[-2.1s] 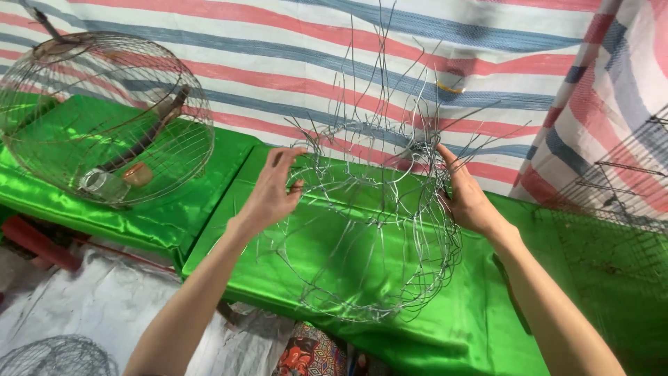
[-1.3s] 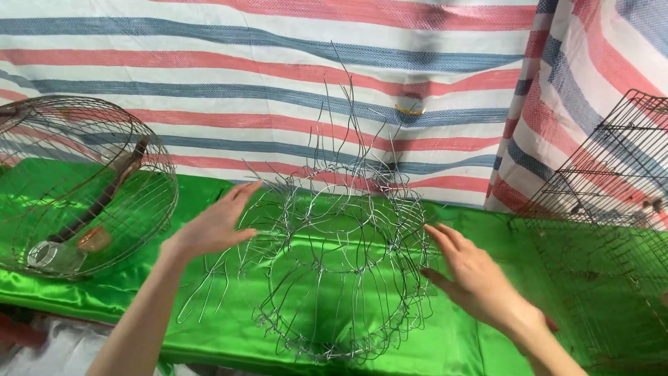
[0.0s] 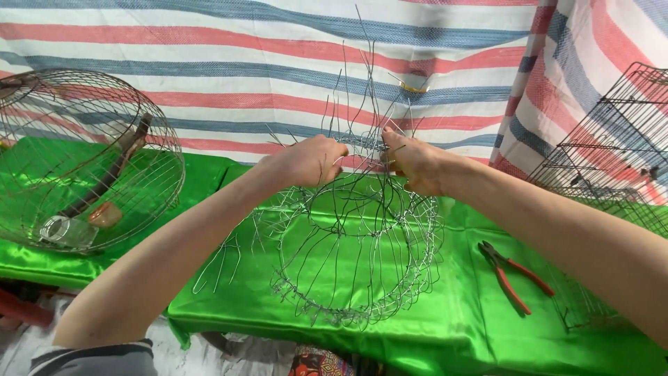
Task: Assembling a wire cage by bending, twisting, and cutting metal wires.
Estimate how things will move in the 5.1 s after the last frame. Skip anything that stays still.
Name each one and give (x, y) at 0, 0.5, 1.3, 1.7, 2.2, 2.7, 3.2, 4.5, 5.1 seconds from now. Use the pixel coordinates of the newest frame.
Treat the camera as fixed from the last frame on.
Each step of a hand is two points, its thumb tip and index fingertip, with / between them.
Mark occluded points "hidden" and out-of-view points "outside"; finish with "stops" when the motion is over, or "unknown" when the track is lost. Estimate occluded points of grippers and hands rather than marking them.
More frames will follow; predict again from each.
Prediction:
left hand: (339, 169)/(340, 165) (390, 174)/(383, 195) (390, 186)/(382, 193) (392, 182)/(381, 190) (398, 183)/(387, 196) (396, 185)/(388, 196) (394, 187)/(385, 198) (398, 176)/(393, 198) (360, 163)/(365, 160)
right hand: (380, 116)/(379, 152) (377, 138)/(380, 152) (478, 173)/(465, 167) (426, 215)/(427, 202) (406, 215)/(419, 204) (406, 214)/(423, 215) (409, 212)/(422, 217) (412, 210)/(422, 208) (445, 221)/(442, 207)

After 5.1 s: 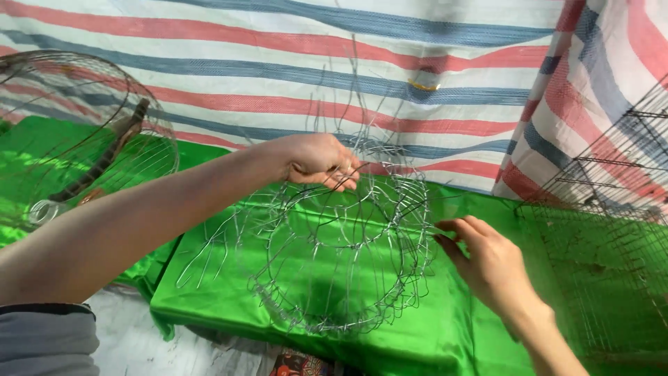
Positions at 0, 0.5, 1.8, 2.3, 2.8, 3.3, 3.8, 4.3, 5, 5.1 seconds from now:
unfinished silver wire cage frame: (347, 232) (333, 234) (335, 234) (337, 231) (340, 231) (332, 233) (324, 231) (325, 242) (336, 234) (336, 235)
left hand: (351, 172)/(360, 167) (236, 84)/(257, 68) (281, 200)/(279, 194) (289, 205)/(279, 194) (287, 205)/(279, 195) (289, 205)/(281, 195) (269, 197)/(268, 192) (293, 199)/(306, 197) (306, 205)/(307, 183) (303, 204)/(306, 185)
right hand: (438, 243)/(437, 227) (437, 219)/(429, 206) (417, 209)/(402, 203) (399, 212)/(394, 197) (432, 180)/(407, 165) (431, 128)/(371, 179) (435, 131)/(376, 176) (446, 133)/(385, 184) (391, 204)/(383, 193) (390, 202)/(384, 192)

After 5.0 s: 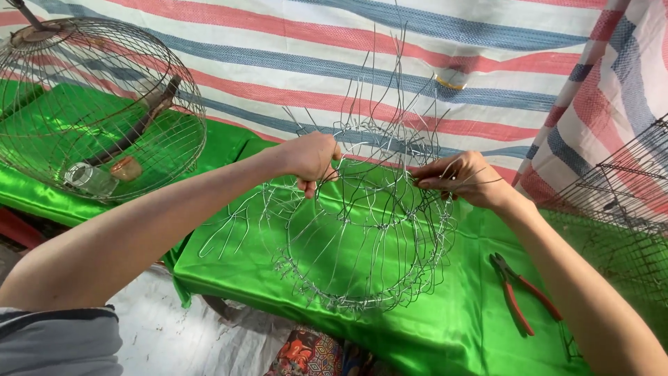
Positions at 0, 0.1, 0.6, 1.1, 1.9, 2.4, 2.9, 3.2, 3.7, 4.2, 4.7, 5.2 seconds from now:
left hand: (336, 184)/(336, 164) (333, 182)/(335, 166) (284, 154)/(293, 152) (275, 172)/(271, 164) (257, 196)/(267, 184) (255, 202)/(274, 201) (260, 203)/(275, 201) (260, 204)/(275, 202) (245, 199)/(263, 198) (313, 155)/(319, 148) (317, 153)/(326, 159) (321, 158)/(336, 152)
right hand: (418, 189)/(411, 178) (418, 187)/(412, 177) (477, 176)/(477, 164) (450, 187)/(444, 169) (473, 216)/(457, 202) (464, 231)/(440, 224) (467, 233)/(438, 227) (466, 234)/(435, 230) (477, 230)/(458, 227) (457, 162)/(447, 153) (442, 152)/(431, 152) (425, 154)/(424, 140)

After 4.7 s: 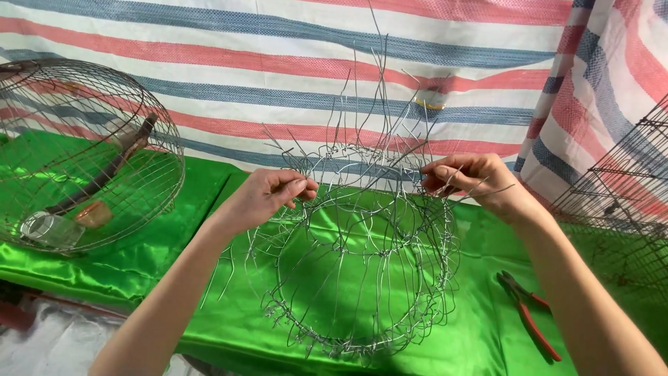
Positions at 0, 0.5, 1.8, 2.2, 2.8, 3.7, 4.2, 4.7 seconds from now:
left hand: (305, 183)/(315, 189) (309, 188)/(326, 181) (318, 198)/(328, 193) (322, 201)/(326, 198) (325, 193)/(325, 201) (328, 191)/(326, 190) (319, 200)/(327, 188) (313, 202)/(329, 183)
right hand: (439, 172)/(427, 173) (420, 176)/(417, 161) (418, 191)/(409, 186) (416, 195)/(407, 190) (435, 185)/(427, 172) (426, 211)/(432, 211) (461, 182)/(462, 185) (443, 208)/(444, 202)

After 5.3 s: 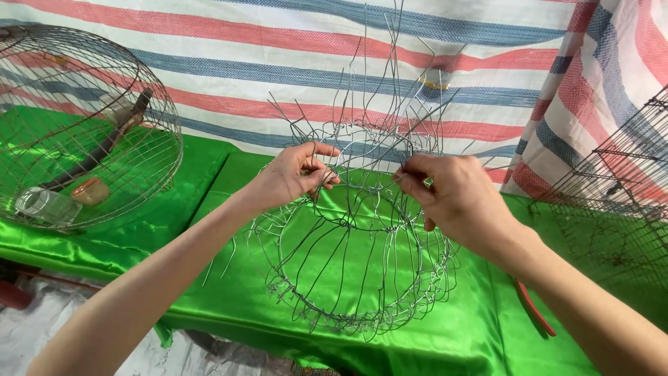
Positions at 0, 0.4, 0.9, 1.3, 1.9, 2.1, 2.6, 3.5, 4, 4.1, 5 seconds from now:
left hand: (323, 177)/(337, 158) (325, 176)/(340, 154) (304, 174)/(317, 155) (319, 183)/(329, 184) (349, 155)/(369, 158) (379, 174)/(389, 173) (379, 195)/(371, 192) (387, 193)/(374, 189) (386, 192)/(378, 192) stops
right hand: (402, 181)/(403, 187) (392, 178)/(399, 175) (394, 180)/(403, 201) (397, 179)/(401, 200) (396, 204)/(383, 194) (400, 207)/(392, 200) (393, 210)/(398, 203) (384, 215)/(379, 215) (386, 217)/(377, 209) (386, 216)/(378, 209) (393, 217)/(381, 210)

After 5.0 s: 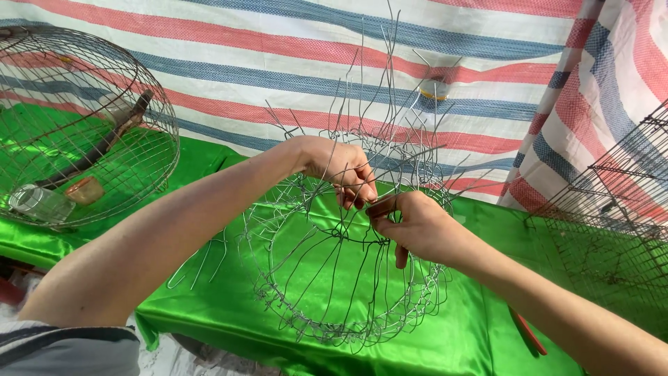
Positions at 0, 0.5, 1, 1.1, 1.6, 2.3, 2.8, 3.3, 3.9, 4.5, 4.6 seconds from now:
unfinished silver wire cage frame: (352, 235) (351, 234) (348, 237) (350, 235) (352, 227) (364, 212) (364, 216) (361, 217) (361, 220) (356, 221) (354, 222)
left hand: (373, 201)/(369, 204) (372, 200)/(366, 201) (367, 139)/(384, 145) (365, 135)/(385, 138) (341, 146)/(358, 134) (247, 137)/(264, 136) (307, 181)/(291, 149) (323, 174)/(295, 141) (333, 181)/(319, 131) (328, 171)/(317, 137) (320, 167)/(302, 124)
right hand: (380, 226)/(369, 219) (383, 231)/(376, 222) (452, 226)/(430, 204) (444, 221)/(421, 198) (436, 216)/(424, 197) (483, 197)/(477, 158) (426, 212)/(435, 143) (412, 212)/(433, 146) (416, 195)/(434, 121) (443, 205)/(479, 114) (492, 180)/(525, 122)

